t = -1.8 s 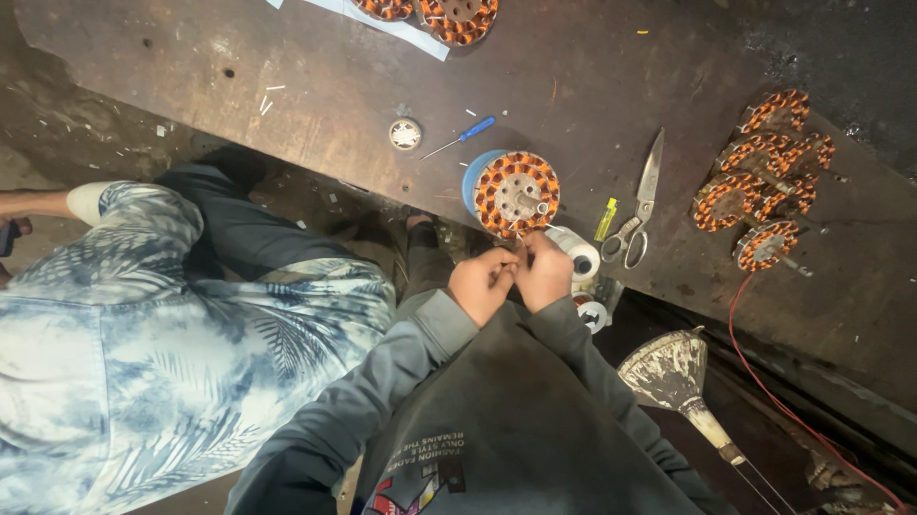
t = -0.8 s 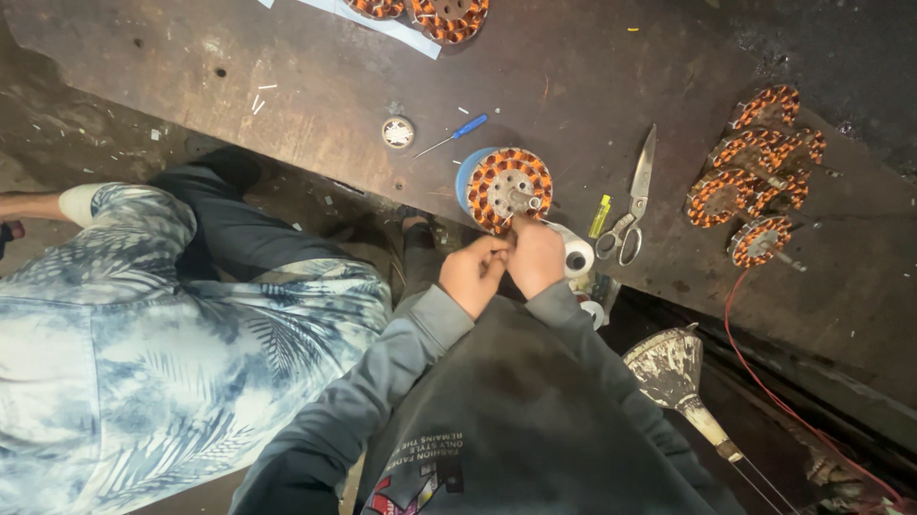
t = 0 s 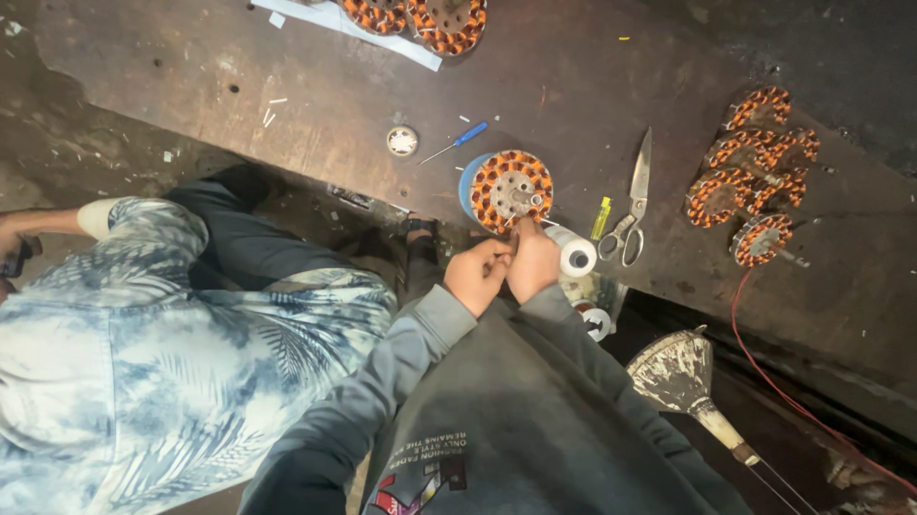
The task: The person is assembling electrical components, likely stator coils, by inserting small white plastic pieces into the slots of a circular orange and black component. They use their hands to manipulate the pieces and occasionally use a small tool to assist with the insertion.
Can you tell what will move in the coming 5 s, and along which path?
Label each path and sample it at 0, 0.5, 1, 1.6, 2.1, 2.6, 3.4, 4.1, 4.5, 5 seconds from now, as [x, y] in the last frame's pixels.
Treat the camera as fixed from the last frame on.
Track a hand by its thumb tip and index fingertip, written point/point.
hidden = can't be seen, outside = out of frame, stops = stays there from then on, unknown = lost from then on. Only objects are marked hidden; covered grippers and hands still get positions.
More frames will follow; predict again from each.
orange and black stator coil: [512, 192] [506, 193] [502, 191] [502, 193] [503, 185] [502, 187] [501, 184] [488, 184] stops
left hand: [507, 262]/[507, 253] [504, 261]/[508, 254] [501, 261]/[505, 251] [500, 263]/[502, 254] [500, 225]/[504, 220] [502, 226]/[500, 219] [503, 222]/[500, 219] [484, 219]/[481, 217] stops
right hand: [511, 245]/[518, 236] [505, 249]/[518, 230] [501, 248]/[510, 232] [507, 240]/[508, 237] [507, 236]/[507, 233] [499, 235]/[499, 231] [503, 232]/[501, 230] [491, 234]/[493, 232] stops

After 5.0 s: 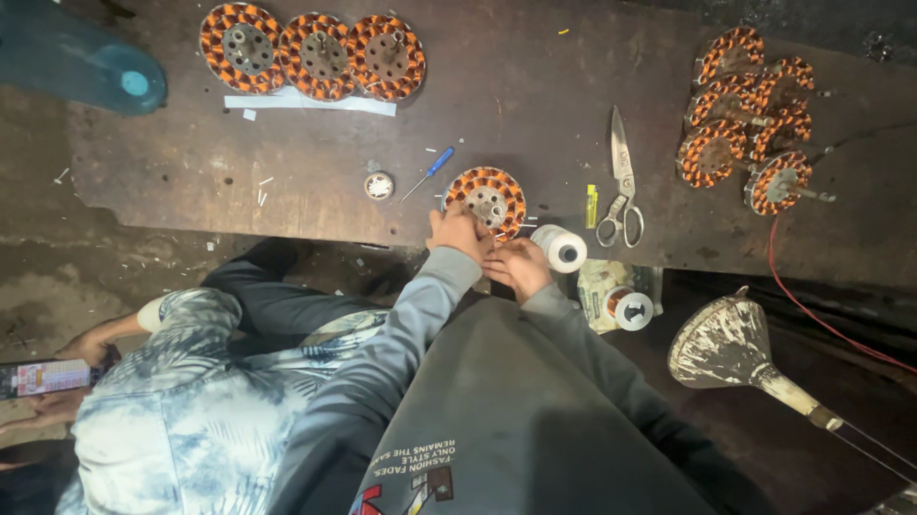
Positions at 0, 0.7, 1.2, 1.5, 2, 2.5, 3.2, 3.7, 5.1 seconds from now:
left hand: [489, 240]/[482, 239] [496, 241]/[477, 220] [486, 248]/[480, 235] [479, 237]/[477, 230] [480, 239]/[480, 233] [479, 238]/[480, 230] [468, 227]/[463, 220] [489, 235]/[487, 228] [483, 237]/[483, 232]
right hand: [500, 250]/[500, 248] [500, 245]/[499, 240] [551, 273]/[549, 268] [553, 280]/[553, 275] [480, 237]/[482, 239] [485, 234]/[487, 237] [492, 238]/[485, 236] [490, 228]/[487, 233] [488, 241]/[482, 242]

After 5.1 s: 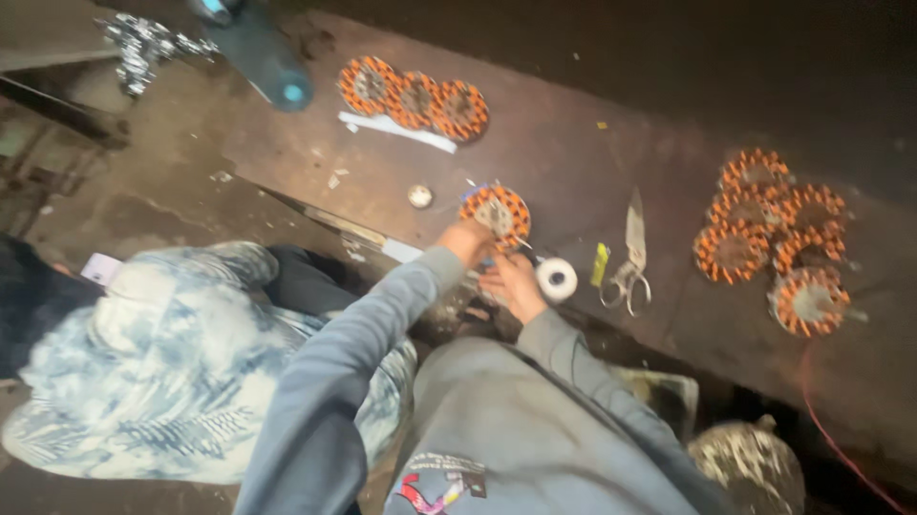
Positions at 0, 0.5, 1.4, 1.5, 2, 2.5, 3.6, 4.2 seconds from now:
orange and black stator coil: [494, 219] [489, 196] [464, 223] [469, 224] [478, 216] stops
white paper strip: [381, 124] [381, 124] [381, 124] [381, 124] [381, 124] [381, 124] [392, 220] [382, 194]
small white plastic sleeve: hidden [455, 254] [511, 257] [500, 245] hidden hidden hidden hidden
left hand: [493, 248]/[493, 243] [447, 246]/[445, 243] [477, 254]/[478, 240] [484, 255]/[487, 245] [470, 241]/[474, 236] [364, 162]/[354, 145] [376, 241]/[380, 209] [363, 186]/[357, 176]
right hand: [496, 252]/[494, 258] [495, 267]/[495, 271] [507, 265]/[509, 263] [499, 260]/[505, 254] [487, 246]/[492, 238] [481, 215]/[485, 209] [583, 284]/[616, 276] [578, 270]/[582, 275]

